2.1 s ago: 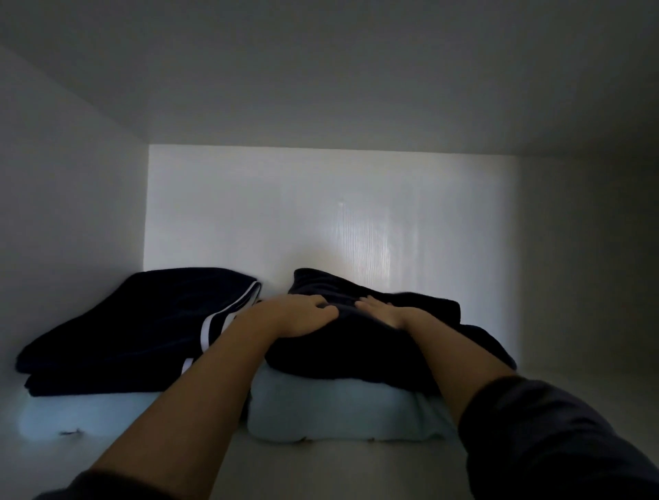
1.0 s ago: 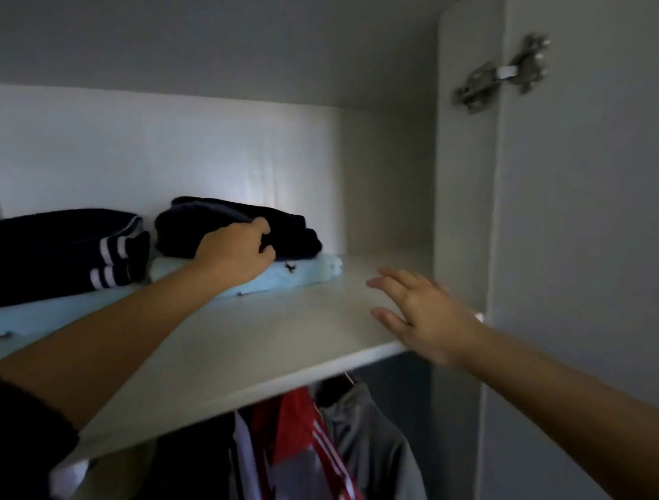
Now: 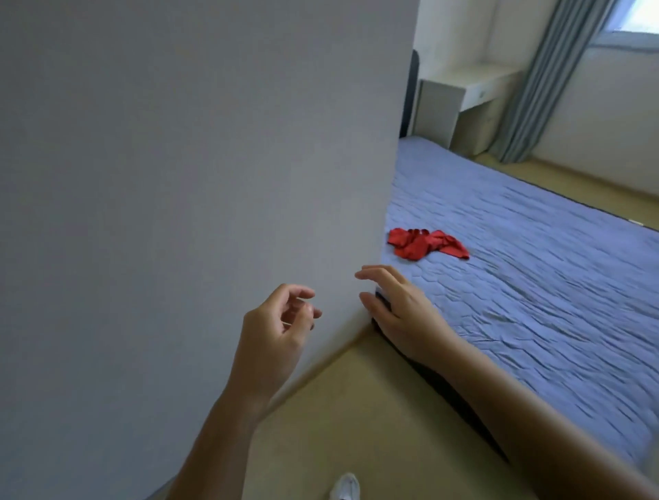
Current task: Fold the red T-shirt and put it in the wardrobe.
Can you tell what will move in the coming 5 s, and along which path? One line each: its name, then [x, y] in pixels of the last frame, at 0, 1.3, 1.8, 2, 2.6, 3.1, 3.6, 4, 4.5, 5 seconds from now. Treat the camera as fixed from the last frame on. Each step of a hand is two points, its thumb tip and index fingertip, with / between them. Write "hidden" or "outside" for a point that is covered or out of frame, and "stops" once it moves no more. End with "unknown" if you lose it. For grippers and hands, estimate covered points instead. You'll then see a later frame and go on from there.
red polo T-shirt: [424, 243] [424, 243] [421, 248] [433, 246] [551, 165] outside outside outside outside outside
left hand: [306, 308]/[317, 303] [428, 221]/[430, 219] [411, 243]/[411, 240] [423, 236]/[424, 233] [595, 112]/[569, 120] outside outside outside [640, 84]/[641, 89] outside
right hand: [361, 292]/[353, 275] [457, 228]/[456, 228] [425, 250]/[423, 248] [437, 251]/[436, 246] [577, 142]/[579, 142] outside outside outside outside outside

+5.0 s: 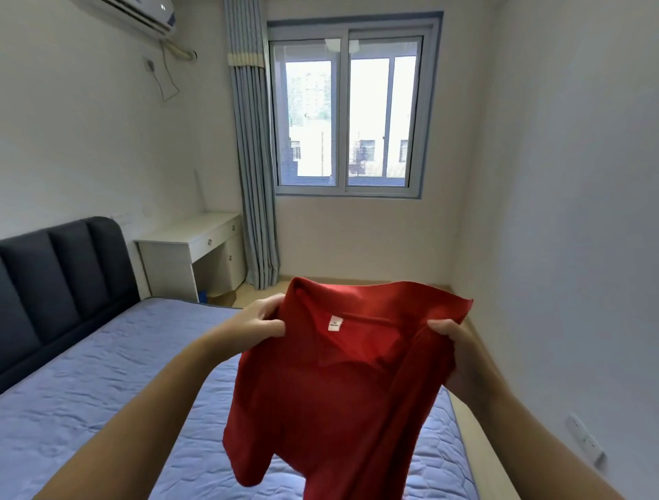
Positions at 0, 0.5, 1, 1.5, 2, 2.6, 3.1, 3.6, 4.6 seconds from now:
red polo T-shirt: [343, 387] [331, 427] [342, 482] [342, 461] [342, 461] outside outside outside outside
left hand: [291, 332]/[308, 313] [282, 324]/[257, 323] [298, 411]/[307, 416] [292, 344]/[294, 340] outside outside outside outside [314, 466]/[306, 467]
right hand: [419, 321]/[417, 327] [400, 362]/[387, 335] [424, 454]/[415, 455] [390, 358]/[388, 347] outside outside outside outside [362, 470]/[365, 455]

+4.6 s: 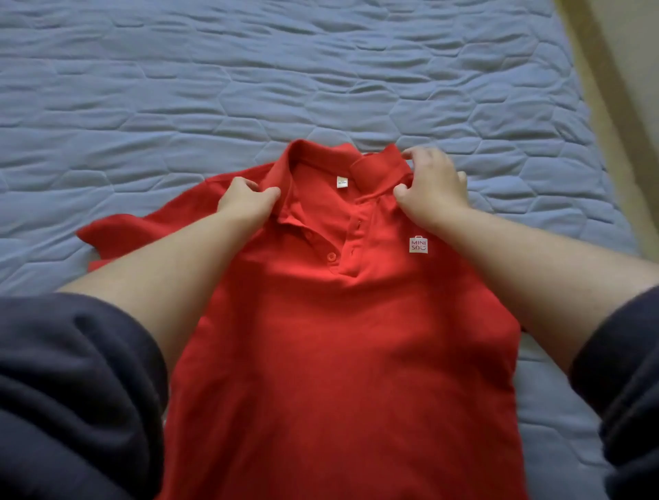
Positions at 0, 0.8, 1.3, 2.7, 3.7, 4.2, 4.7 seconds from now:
red polo T-shirt: [345, 340] [337, 328] [341, 310] [345, 318] [168, 348] [334, 357] [463, 353]
left hand: [281, 188]/[262, 190] [301, 159]/[292, 158] [300, 104]/[309, 116] [269, 166]/[245, 167] [113, 280]/[107, 298] [313, 316]/[314, 308] [480, 296]/[464, 251]
right hand: [402, 181]/[406, 150] [392, 227]/[409, 191] [394, 226]/[408, 191] [405, 162]/[418, 166] [200, 252]/[200, 201] [544, 258]/[583, 246] [595, 274]/[597, 271]

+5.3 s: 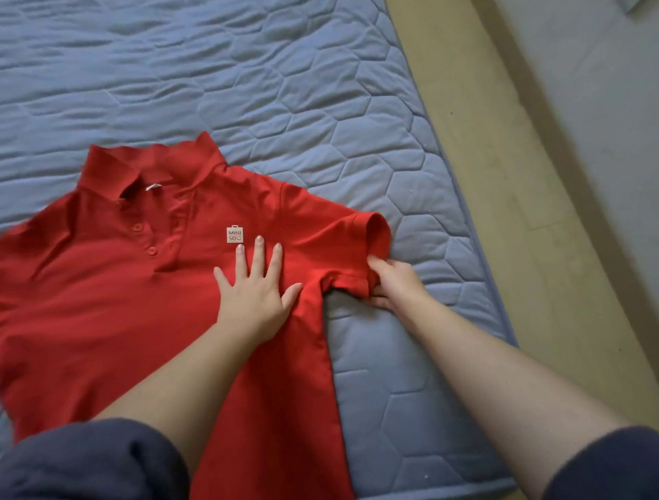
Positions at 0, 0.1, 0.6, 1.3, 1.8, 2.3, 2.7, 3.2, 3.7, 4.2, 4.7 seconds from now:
red polo T-shirt: [180, 345] [174, 344] [143, 379] [99, 386] [168, 356] [214, 334] [214, 329] [178, 336] [152, 349] [167, 353] [183, 365]
left hand: [298, 279]/[276, 239] [297, 282]/[276, 241] [70, 340]/[79, 332] outside [92, 313]/[96, 271] [144, 286]/[134, 244] [137, 282]/[127, 241] [66, 345]/[57, 346] [44, 371]/[29, 355] [238, 340]/[237, 285] [203, 418]/[198, 370]
right hand: [366, 260]/[360, 266] [355, 244]/[356, 242] [187, 306]/[185, 272] [168, 338]/[193, 278] [223, 245]/[220, 207] [262, 210]/[256, 194] [242, 172]/[255, 156] [96, 234]/[108, 216] [125, 198]/[116, 195] [266, 321]/[277, 273] [320, 364]/[327, 375]

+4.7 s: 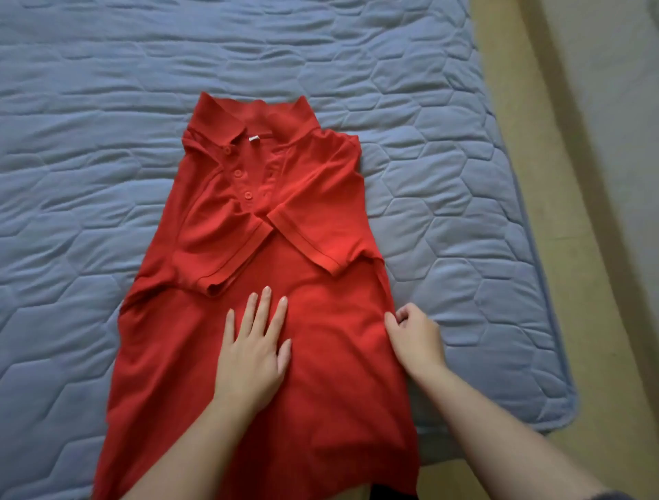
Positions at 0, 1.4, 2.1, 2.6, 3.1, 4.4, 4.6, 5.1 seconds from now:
red polo T-shirt: [266, 299] [259, 341] [204, 139] [263, 183] [269, 188] [276, 296] [273, 279] [261, 283]
left hand: [287, 343]/[279, 304] outside outside [150, 228]/[120, 221] [142, 236]/[140, 247] [141, 192]/[134, 196] [100, 175]/[101, 184] [198, 209]/[181, 170]
right hand: [387, 313]/[393, 323] outside outside [351, 218]/[372, 191] [375, 236]/[378, 238] [396, 192]/[392, 202] [416, 172]/[417, 183] [336, 208]/[361, 171]

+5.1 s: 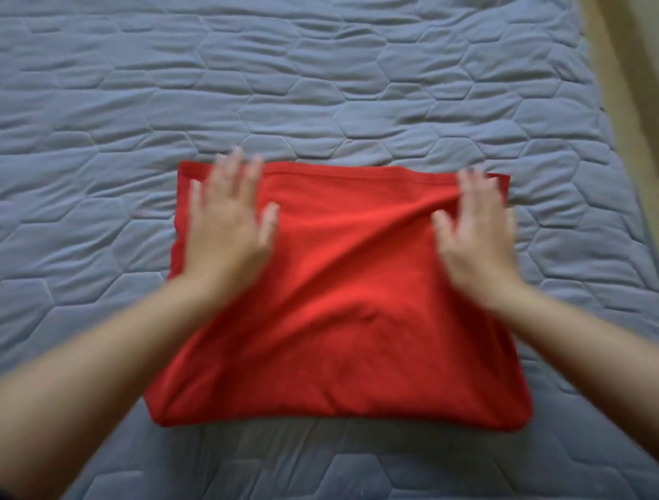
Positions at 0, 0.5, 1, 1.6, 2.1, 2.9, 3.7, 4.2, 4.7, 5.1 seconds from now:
red polo T-shirt: [340, 297] [340, 297] [340, 297] [340, 297] [328, 287] [308, 118] [352, 329] [354, 328] [347, 314] [346, 318]
left hand: [272, 202]/[253, 155] [263, 258]/[239, 214] [284, 280]/[271, 225] [172, 340]/[129, 317] [330, 366]/[326, 363] outside [234, 382]/[220, 375] [258, 291]/[253, 286] [216, 253]/[219, 268] [226, 306]/[174, 289]
right hand: [437, 210]/[467, 167] [381, 280]/[402, 232] [394, 280]/[404, 231] [414, 264]/[431, 221] [311, 215]/[324, 162] outside [463, 385]/[475, 363] [450, 260]/[454, 272] [439, 220]/[443, 222] [410, 265]/[408, 208]

